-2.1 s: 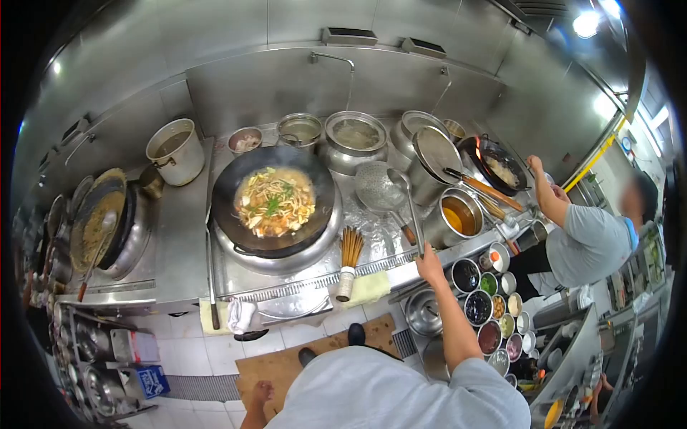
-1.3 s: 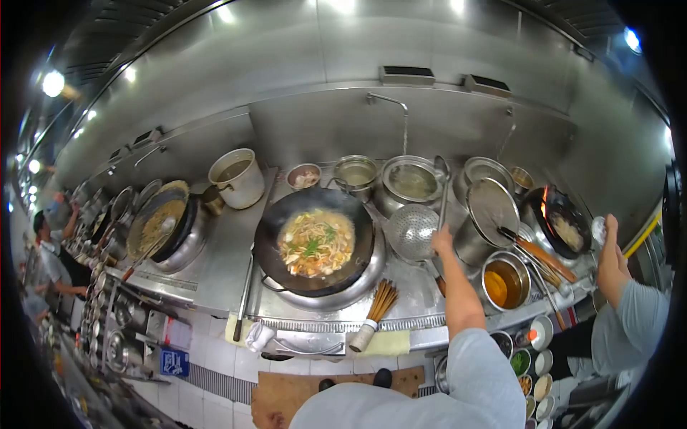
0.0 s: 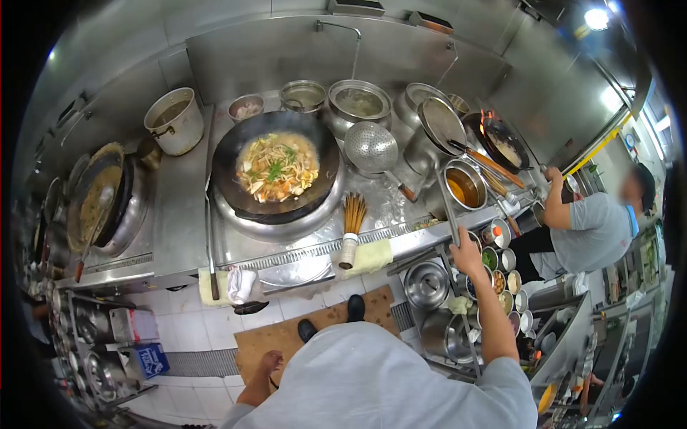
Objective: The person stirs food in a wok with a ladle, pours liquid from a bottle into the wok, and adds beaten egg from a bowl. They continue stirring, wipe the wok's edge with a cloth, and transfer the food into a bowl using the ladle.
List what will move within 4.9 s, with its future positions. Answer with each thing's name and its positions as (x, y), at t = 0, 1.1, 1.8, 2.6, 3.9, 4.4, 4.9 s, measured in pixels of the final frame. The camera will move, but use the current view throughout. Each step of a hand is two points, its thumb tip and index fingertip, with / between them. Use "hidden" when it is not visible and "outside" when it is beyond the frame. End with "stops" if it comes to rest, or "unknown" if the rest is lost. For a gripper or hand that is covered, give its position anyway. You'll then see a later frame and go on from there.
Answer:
long steel ladle with wooden grip: (449, 204) (387, 106) (420, 143) (382, 137) (400, 215) stops
grey-beige towel: hidden hidden hidden hidden (293, 307) (314, 305) (313, 309)
left hand: (280, 353)/(283, 352) (319, 267)/(311, 259) (393, 139)/(395, 139) (378, 193)/(375, 189) (306, 331)/(306, 325) (303, 301)/(292, 300) (305, 318)/(316, 317)
right hand: (454, 242)/(461, 223) (388, 111)/(387, 113) (424, 183)/(420, 177) (390, 179)/(394, 182) (340, 315)/(344, 307) (298, 320)/(293, 319) (319, 315)/(308, 321)

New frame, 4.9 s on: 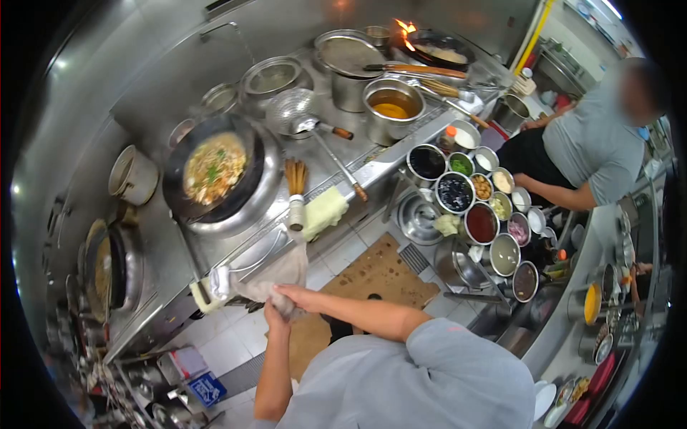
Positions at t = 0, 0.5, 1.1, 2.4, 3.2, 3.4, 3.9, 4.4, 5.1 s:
long steel ladle with wooden grip: (335, 159) (335, 159) (335, 159) (335, 159) (335, 159) (335, 159) (302, 153) (229, 152) (203, 177)
small crumpled yellow cloth: (447, 224) (447, 224) (441, 224) (382, 170) (439, 226) (447, 225) stops
left hand: (272, 291)/(287, 287) (279, 290)/(281, 291) (284, 317)/(290, 320) (331, 216)/(332, 215) (275, 339)/(273, 335) (288, 345)/(286, 339) (214, 278)/(211, 267) (190, 219)/(189, 217) (198, 252)/(193, 241)
right hand: (277, 282)/(272, 292) (355, 261)/(351, 249) (441, 224)/(438, 228) (385, 179)/(384, 173) (441, 228)/(445, 217) (395, 214)/(399, 203) (307, 180)/(311, 185) (231, 174)/(236, 173) (235, 184)/(227, 171)

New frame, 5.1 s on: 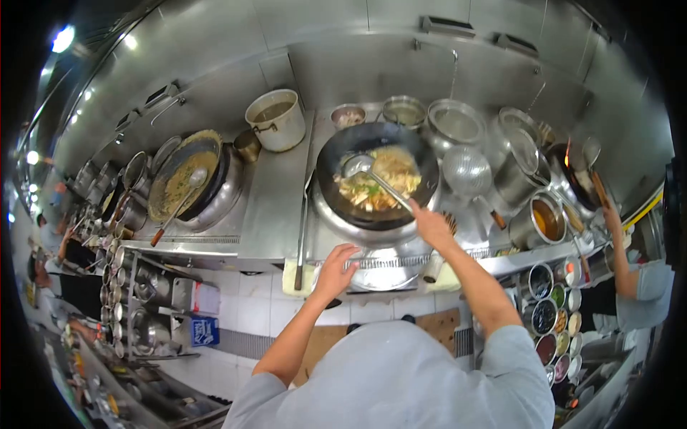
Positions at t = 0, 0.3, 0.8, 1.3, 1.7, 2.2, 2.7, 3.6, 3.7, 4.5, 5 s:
long steel ladle with wooden grip: (386, 188) (399, 207) (439, 198) (439, 186) (382, 196) (418, 208) (388, 195) (419, 183) (422, 183) (386, 186) (412, 183)
left hand: (358, 262)/(358, 248) (313, 276)/(315, 269) (356, 251)/(355, 235) (367, 239)/(364, 219) (368, 239)/(366, 219) (306, 289)/(302, 275) (283, 340)/(278, 330) (297, 325)/(293, 315) (305, 313)/(303, 302) (338, 250)/(343, 243) (338, 248)/(338, 244)
right hand: (418, 218)/(416, 201) (436, 250)/(434, 229) (492, 213)/(477, 195) (494, 196)/(475, 182) (408, 234)/(407, 218) (435, 234)/(439, 218) (413, 211)/(408, 193) (432, 220)/(436, 201) (430, 217)/(436, 198) (403, 229)/(409, 208) (418, 220)/(422, 207)

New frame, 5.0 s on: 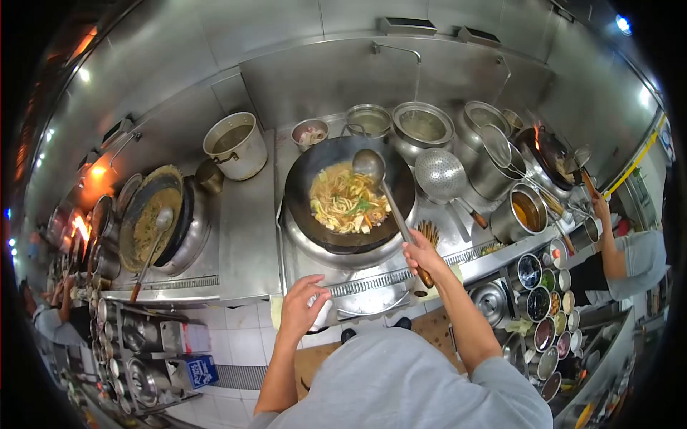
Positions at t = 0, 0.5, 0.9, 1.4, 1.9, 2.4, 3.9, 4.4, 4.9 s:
long steel ladle with wooden grip: (394, 209) (395, 210) (396, 216) (406, 216) (445, 219) (496, 222) (481, 203) (384, 221) (450, 249)
left hand: (327, 292)/(326, 287) (333, 294)/(333, 287) (337, 283)/(338, 274) (350, 216)/(347, 192) (394, 186)/(395, 158) (459, 187)/(463, 166) (351, 252)/(346, 253) (352, 267)/(346, 248) (358, 304)/(359, 292)
right hand: (403, 244)/(405, 228) (401, 244)/(407, 224) (403, 252)/(409, 232) (420, 269)/(420, 246) (463, 289)/(460, 261) (501, 294)/(500, 268) (488, 227)/(484, 227) (404, 260)/(408, 236) (451, 291)/(461, 271)

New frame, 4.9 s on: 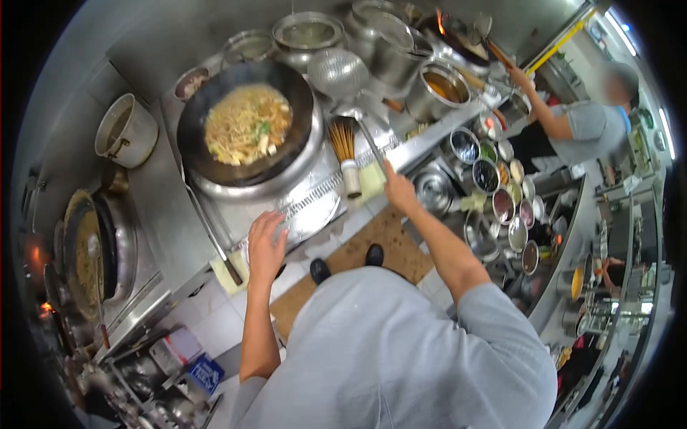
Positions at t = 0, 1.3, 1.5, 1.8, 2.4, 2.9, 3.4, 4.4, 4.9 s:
long steel ladle with wooden grip: (368, 139) (378, 153) (378, 153) (378, 153) (378, 153) (378, 153) (378, 153) (378, 153) hidden
dark sauce bottle with orange cap: (548, 238) (548, 238) (548, 238) (548, 238) (551, 237) (548, 248) (530, 209) (299, 111) (501, 144)
left hand: (285, 228)/(281, 215) (396, 247)/(394, 244) (402, 244)/(400, 241) (476, 262)/(479, 250) (408, 249)/(402, 236) (425, 241)/(421, 231) (463, 202)/(456, 203) (306, 279)/(307, 269) (419, 241)/(416, 234)
right hand: (386, 182)/(388, 159) (476, 280)/(467, 264) (491, 248)/(472, 217) (471, 229)/(474, 213) (549, 235)/(559, 239) (552, 238)/(558, 246) (529, 214)/(545, 191) (315, 119)/(313, 103) (506, 151)/(496, 128)

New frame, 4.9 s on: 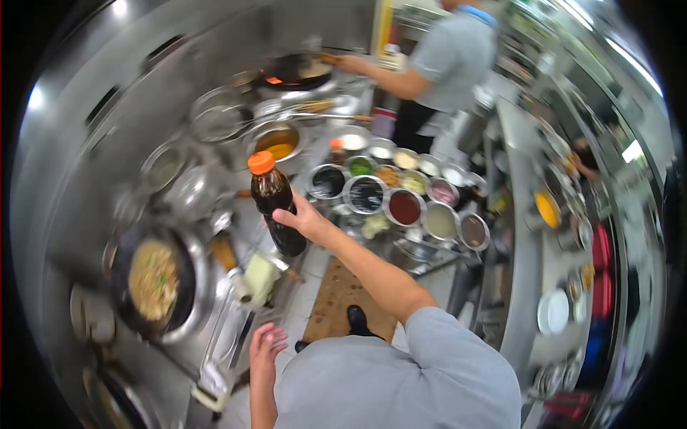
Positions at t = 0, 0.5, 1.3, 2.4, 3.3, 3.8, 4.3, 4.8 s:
long steel ladle with wooden grip: hidden hidden hidden (166, 176) (202, 204) (254, 229) (386, 228) (387, 236)
grey-beige towel: (261, 325) (261, 325) hidden (267, 359) (270, 349) (259, 347) stops
dark sauce bottle with orange cap: (276, 204) (506, 190) (479, 203) stops
left hand: (272, 334)/(274, 324) (312, 306)/(309, 297) (283, 338)/(277, 328) (262, 370)/(266, 372) (260, 372)/(260, 379) (253, 373)/(250, 371) (275, 382)/(274, 380) (276, 385)/(274, 384)
right hand: (276, 212)/(275, 184) (497, 184)/(512, 182) (374, 218)/(374, 210) (164, 186)/(167, 188) (204, 222)/(208, 220) (278, 269)/(279, 259) (381, 263)/(384, 259) (388, 268)/(394, 255)

